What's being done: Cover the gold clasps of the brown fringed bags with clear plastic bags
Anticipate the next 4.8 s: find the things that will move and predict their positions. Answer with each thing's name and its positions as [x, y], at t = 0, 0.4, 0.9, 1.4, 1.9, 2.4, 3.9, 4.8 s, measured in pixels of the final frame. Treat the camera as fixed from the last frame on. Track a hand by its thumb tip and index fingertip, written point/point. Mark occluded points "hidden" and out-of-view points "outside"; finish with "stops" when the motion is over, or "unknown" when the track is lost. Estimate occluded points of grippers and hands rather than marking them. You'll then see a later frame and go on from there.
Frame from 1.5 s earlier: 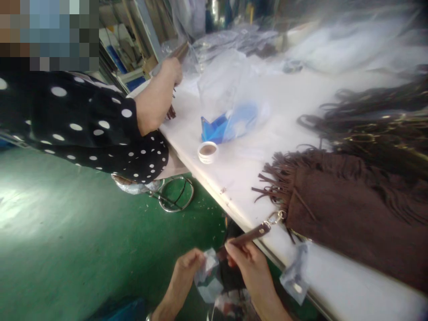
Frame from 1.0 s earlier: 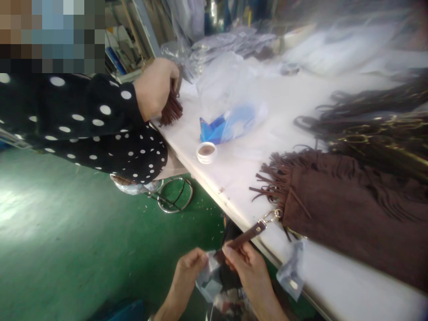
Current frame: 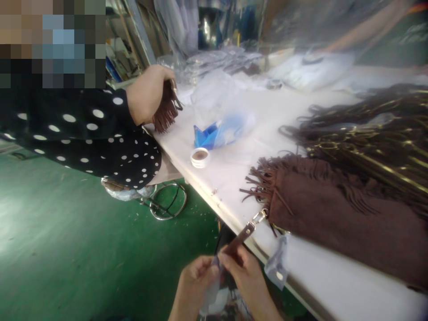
brown fringed bag with wrist strap: [341, 217] [346, 219] [349, 222] [356, 222] [361, 224] [358, 221] [355, 225] [356, 229]
long clear plastic sleeve: [211, 290] [203, 275] [223, 267] [243, 257] [256, 247] [253, 265] [254, 254] [251, 271]
left hand: [218, 267]/[219, 265] [210, 253]/[209, 262] [232, 245]/[235, 253] [249, 233]/[255, 238] [257, 225]/[260, 225] [255, 246]/[247, 244] [254, 252]/[248, 265] [264, 248]/[258, 265]
right hand: [221, 253]/[221, 253] [260, 262]/[245, 246] [266, 233]/[256, 227] [264, 239]/[262, 239] [270, 244]/[264, 243] [275, 232]/[266, 232] [270, 234]/[269, 241] [275, 235]/[272, 242]

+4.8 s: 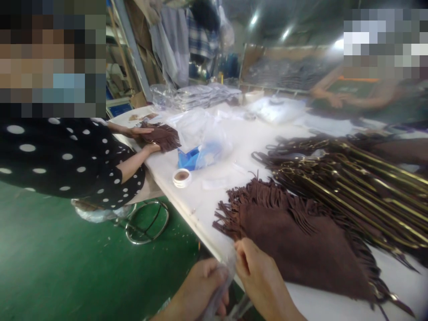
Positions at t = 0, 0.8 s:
long clear plastic sleeve: [219, 290] [217, 301]
left hand: [231, 265]/[227, 284] [230, 265]/[227, 269]
right hand: [243, 252]/[240, 260] [248, 270]/[233, 257]

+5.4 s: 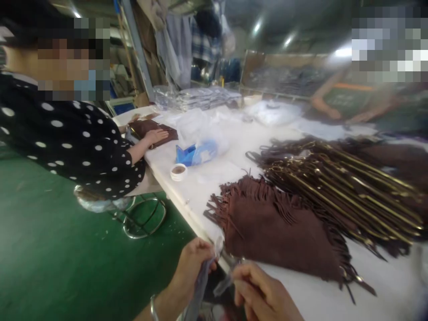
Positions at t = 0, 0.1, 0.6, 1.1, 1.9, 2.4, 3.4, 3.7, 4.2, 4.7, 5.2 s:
brown fringed bag with wrist strap: [280, 228] [276, 227] [265, 226] [264, 225] [261, 224] [262, 224] [262, 223] [263, 224] [264, 223] stops
long clear plastic sleeve: [199, 287] [198, 284] [200, 278] [204, 273] [199, 273] [199, 276] [205, 274] [207, 274] [204, 273] [197, 278] [193, 278]
left hand: [214, 251]/[211, 252] [213, 250]/[211, 252] [211, 252]/[208, 251] [208, 240]/[208, 253] [207, 239]/[209, 247] [206, 250]/[208, 253] [209, 245]/[208, 255] [210, 246]/[208, 256] [211, 246]/[210, 254] [211, 249]/[213, 249] [211, 250]/[211, 249]
right hand: [232, 276]/[229, 285] [223, 265]/[219, 270] [221, 252]/[214, 257] [223, 258]/[213, 248] [216, 253]/[208, 259] [218, 255]/[211, 261] [222, 253]/[214, 247] [225, 255]/[216, 244] [221, 252]/[212, 247] [221, 259]/[214, 257] [224, 259]/[212, 253]

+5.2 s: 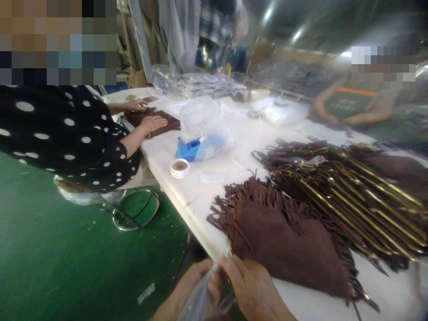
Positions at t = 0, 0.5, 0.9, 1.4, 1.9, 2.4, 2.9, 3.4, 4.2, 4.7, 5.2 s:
brown fringed bag with wrist strap: [285, 241] [286, 238] [288, 237] [287, 236] [290, 239] [295, 245] [297, 250] [296, 245] [295, 243] [303, 252] [296, 248]
long clear plastic sleeve: [200, 296] [198, 302] [200, 300] [200, 305] [215, 295] [212, 310] outside [198, 312] [193, 320] outside [194, 315]
left hand: [219, 262]/[220, 262] [222, 263]/[223, 272] [222, 263]/[221, 279] [229, 279]/[224, 294] [227, 270]/[223, 279] [220, 265]/[226, 282] [233, 289]/[232, 298] [223, 269]/[226, 287] [222, 276]/[221, 283] [206, 287]/[216, 299] outside
right hand: [234, 273]/[221, 267] [230, 280]/[221, 271] [228, 281]/[220, 275] [235, 274]/[235, 281] [250, 274]/[240, 275] [252, 277]/[244, 276] [253, 278]/[244, 277] [238, 287]/[226, 269] [228, 284]/[220, 281] [257, 287]/[244, 271] [281, 271]/[273, 256]

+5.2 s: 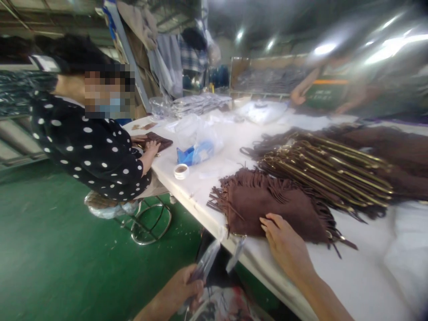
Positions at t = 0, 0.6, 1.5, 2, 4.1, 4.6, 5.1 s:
brown fringed bag with wrist strap: [272, 207] [272, 209] [274, 207] [271, 205] [281, 196] [281, 196] [269, 198]
long clear plastic sleeve: [204, 266] [214, 255] [211, 261] [209, 258] hidden hidden hidden
left hand: [207, 281]/[203, 284] [212, 246]/[221, 254] [221, 233]/[226, 248] [220, 238]/[224, 245] unknown
right hand: [267, 228]/[261, 220] [269, 228]/[262, 220] [240, 260]/[227, 241] [240, 261]/[223, 240] outside/[405, 253] unknown

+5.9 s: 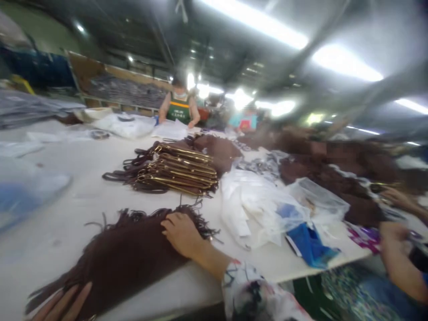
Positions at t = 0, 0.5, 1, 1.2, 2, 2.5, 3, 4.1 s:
brown fringed bag with wrist strap: [124, 263] [145, 242] [162, 224] stops
small translucent plastic bag: hidden hidden hidden hidden [277, 256] [278, 253] [278, 250] [241, 234]
right hand: [164, 235]/[163, 226] [269, 244]/[269, 244] [281, 261]/[280, 246] [277, 264]/[273, 247] [290, 271]/[284, 269] [292, 261]/[286, 254] [289, 254]/[287, 262] [255, 240]/[251, 244]

